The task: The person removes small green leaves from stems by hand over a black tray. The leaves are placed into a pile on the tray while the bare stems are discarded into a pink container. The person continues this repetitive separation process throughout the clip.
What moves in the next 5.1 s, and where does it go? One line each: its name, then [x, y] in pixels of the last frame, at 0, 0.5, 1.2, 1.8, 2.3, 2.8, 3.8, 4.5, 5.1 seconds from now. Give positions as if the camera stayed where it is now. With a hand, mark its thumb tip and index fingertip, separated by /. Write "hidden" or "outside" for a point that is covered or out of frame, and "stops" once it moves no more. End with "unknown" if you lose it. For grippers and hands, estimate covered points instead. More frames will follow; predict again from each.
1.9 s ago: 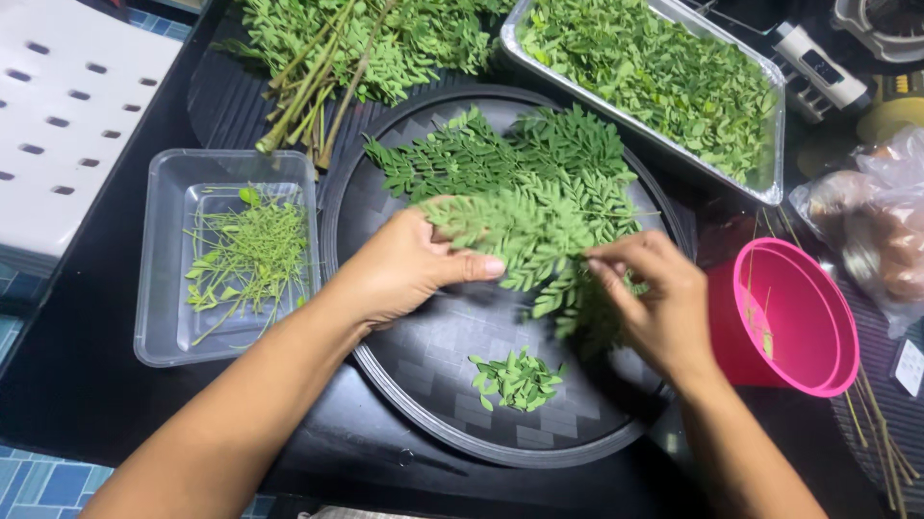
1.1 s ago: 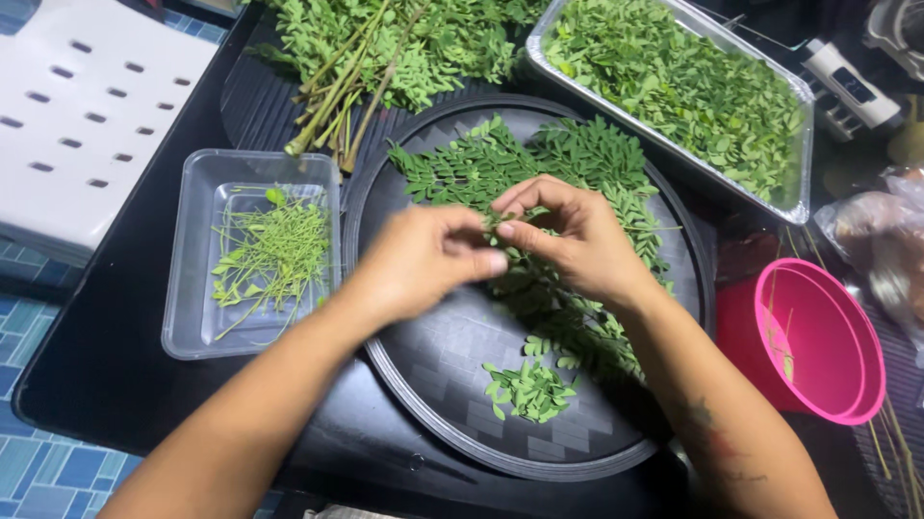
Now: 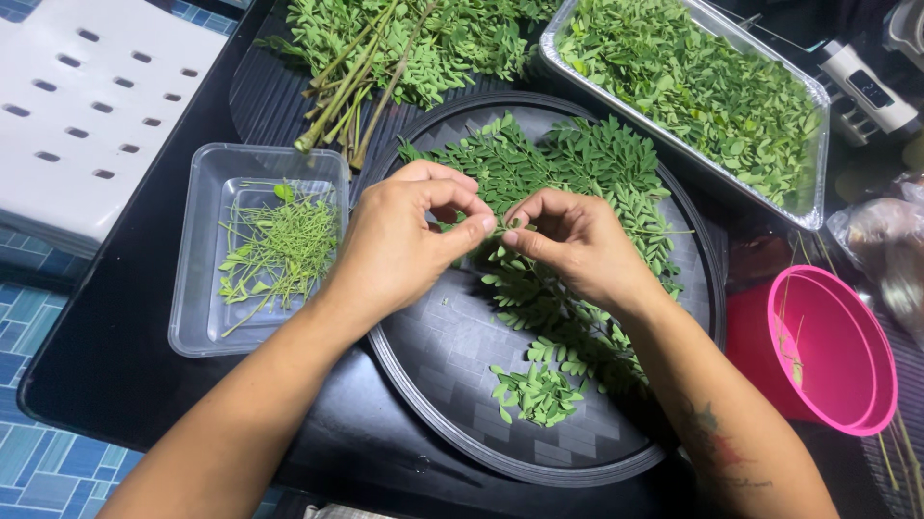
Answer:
large moringa frond: [556, 306] [544, 304] [551, 320] [570, 322] [576, 299] [555, 294] [570, 283] stops
long thin bare stem: hidden hidden hidden hidden hidden [448, 152] [562, 255] [691, 285] [887, 261]
left hand: [489, 224]/[481, 212] [486, 214]/[479, 208] [524, 252]/[509, 238] [506, 192]/[503, 200] [547, 244]/[542, 239] [488, 183]/[490, 189] [541, 242]/[544, 239] [512, 236]/[514, 220] [513, 288]/[515, 275]
right hand: [510, 239]/[512, 234] [497, 224]/[505, 215] [531, 245]/[538, 236] [551, 260]/[564, 252] [559, 261]/[576, 252] [559, 264]/[575, 255] [620, 288]/[618, 278] [726, 311]/[724, 299] [882, 291]/[870, 283]

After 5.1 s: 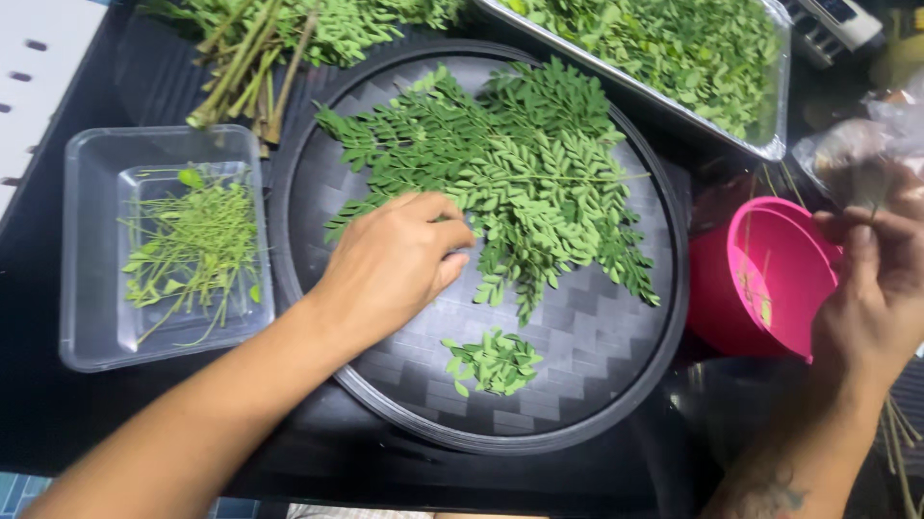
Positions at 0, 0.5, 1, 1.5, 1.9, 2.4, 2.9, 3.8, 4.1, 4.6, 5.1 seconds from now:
long thin bare stem: [875, 202] [758, 226] stops
small moringa sprig: hidden [526, 248] [555, 221] [522, 332] [530, 327] [548, 320] [553, 296] [544, 332] [511, 324] hidden hidden
left hand: [464, 262]/[465, 246] [510, 230]/[509, 220] [537, 224]/[534, 240] [536, 290]/[525, 259] [521, 285]/[511, 278] [511, 265]/[502, 261] [494, 250]/[486, 256] [526, 312]/[524, 302] [392, 221]/[387, 209] [297, 230]/[274, 197] [473, 360]/[473, 334]
right hand: [861, 226]/[849, 218] [772, 242]/[791, 234] [583, 253]/[574, 226] [537, 307]/[538, 311] [542, 307]/[535, 284] [551, 302]/[558, 297] [569, 304]/[579, 301] [551, 328]/[561, 319] [531, 321]/[518, 313] [558, 268]/[543, 254] [525, 383]/[513, 356]

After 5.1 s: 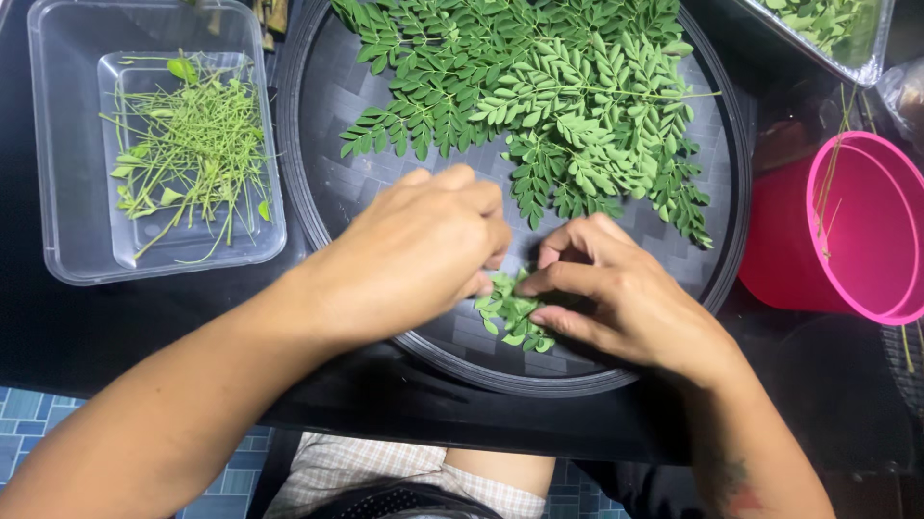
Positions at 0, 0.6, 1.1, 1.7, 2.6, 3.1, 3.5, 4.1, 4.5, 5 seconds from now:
left hand: [489, 295]/[490, 266] [519, 290]/[512, 277] [524, 274]/[517, 262] [503, 273]/[497, 266] [494, 300]/[495, 294] [512, 294]/[505, 288] [520, 290]/[512, 281] [510, 290]/[505, 282] [506, 286]/[501, 283] [502, 314]/[510, 300]
right hand: [541, 321]/[531, 293] [549, 298]/[550, 291] [546, 279]/[547, 266] [560, 279]/[555, 270] [847, 213]/[857, 208] [541, 305]/[545, 284] [563, 289]/[556, 281] [568, 292]/[565, 281] [557, 279]/[562, 273] [848, 209]/[854, 213]

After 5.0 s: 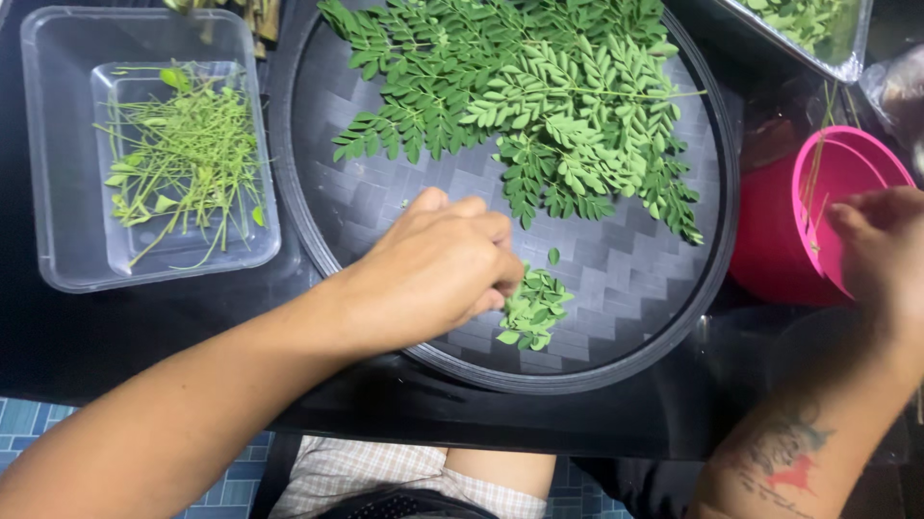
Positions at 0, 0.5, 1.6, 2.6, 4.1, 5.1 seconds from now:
left hand: [498, 310]/[506, 296] [506, 268]/[514, 271] [551, 307]/[527, 290] [499, 283]/[498, 269] [472, 257]/[475, 235] [576, 69]/[572, 66]
right hand: [839, 200]/[845, 204] [645, 237]/[645, 215] [570, 264]/[563, 265] [552, 313]/[549, 300] [555, 327]/[540, 289] [582, 234]/[576, 210]

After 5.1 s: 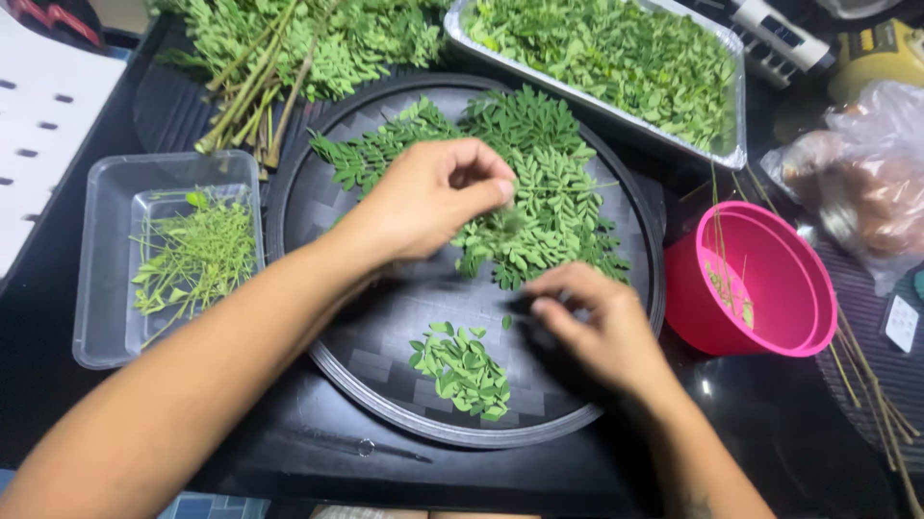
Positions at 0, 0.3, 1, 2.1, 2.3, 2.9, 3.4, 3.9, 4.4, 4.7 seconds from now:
small moringa sprig: [498, 228] [492, 297] [520, 306] [528, 309] [528, 294] [517, 284] [512, 277] [525, 292] hidden hidden
left hand: [507, 191]/[506, 189] [491, 258]/[500, 255] [507, 277]/[499, 264] [484, 257]/[490, 264] [476, 244]/[486, 257] [497, 266]/[500, 271] [506, 278]/[509, 283] [509, 280]/[513, 289] [471, 350]/[477, 345] [483, 321]/[487, 315]
right hand: [538, 309]/[531, 291] [522, 326]/[509, 310] [520, 289]/[526, 265] [522, 300]/[530, 294] [527, 297]/[537, 292] [533, 293]/[531, 276] [520, 298]/[521, 293] [547, 295]/[550, 291] [734, 277]/[742, 259] [560, 367]/[552, 341]

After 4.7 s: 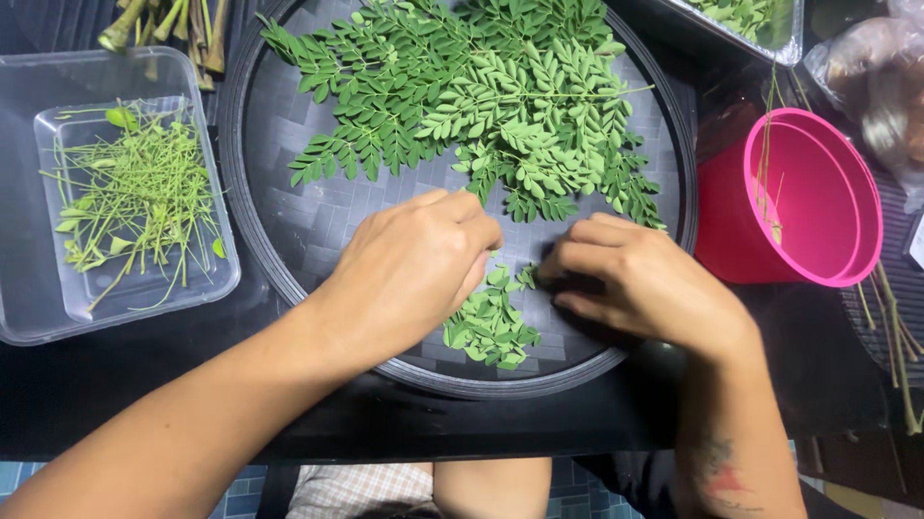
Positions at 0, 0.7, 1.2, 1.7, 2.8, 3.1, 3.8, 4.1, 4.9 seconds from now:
tiny leaflet cluster: [528, 274] [528, 274] [536, 288] [538, 271] [538, 295] hidden hidden hidden hidden
left hand: [481, 258]/[485, 250] [497, 284]/[515, 258] [524, 302]/[530, 278] [526, 272]/[522, 269] [522, 290]/[518, 277] [320, 185]/[323, 173] [502, 303]/[497, 277] [501, 287]/[491, 275] [477, 284]/[467, 284]
right hand: [567, 305]/[559, 276] [564, 287]/[566, 261] [552, 288]/[552, 285] [551, 279]/[546, 278] [557, 300]/[558, 298] [546, 309]/[541, 288] [531, 295]/[532, 294] [533, 296]/[524, 270] [569, 268]/[572, 259]

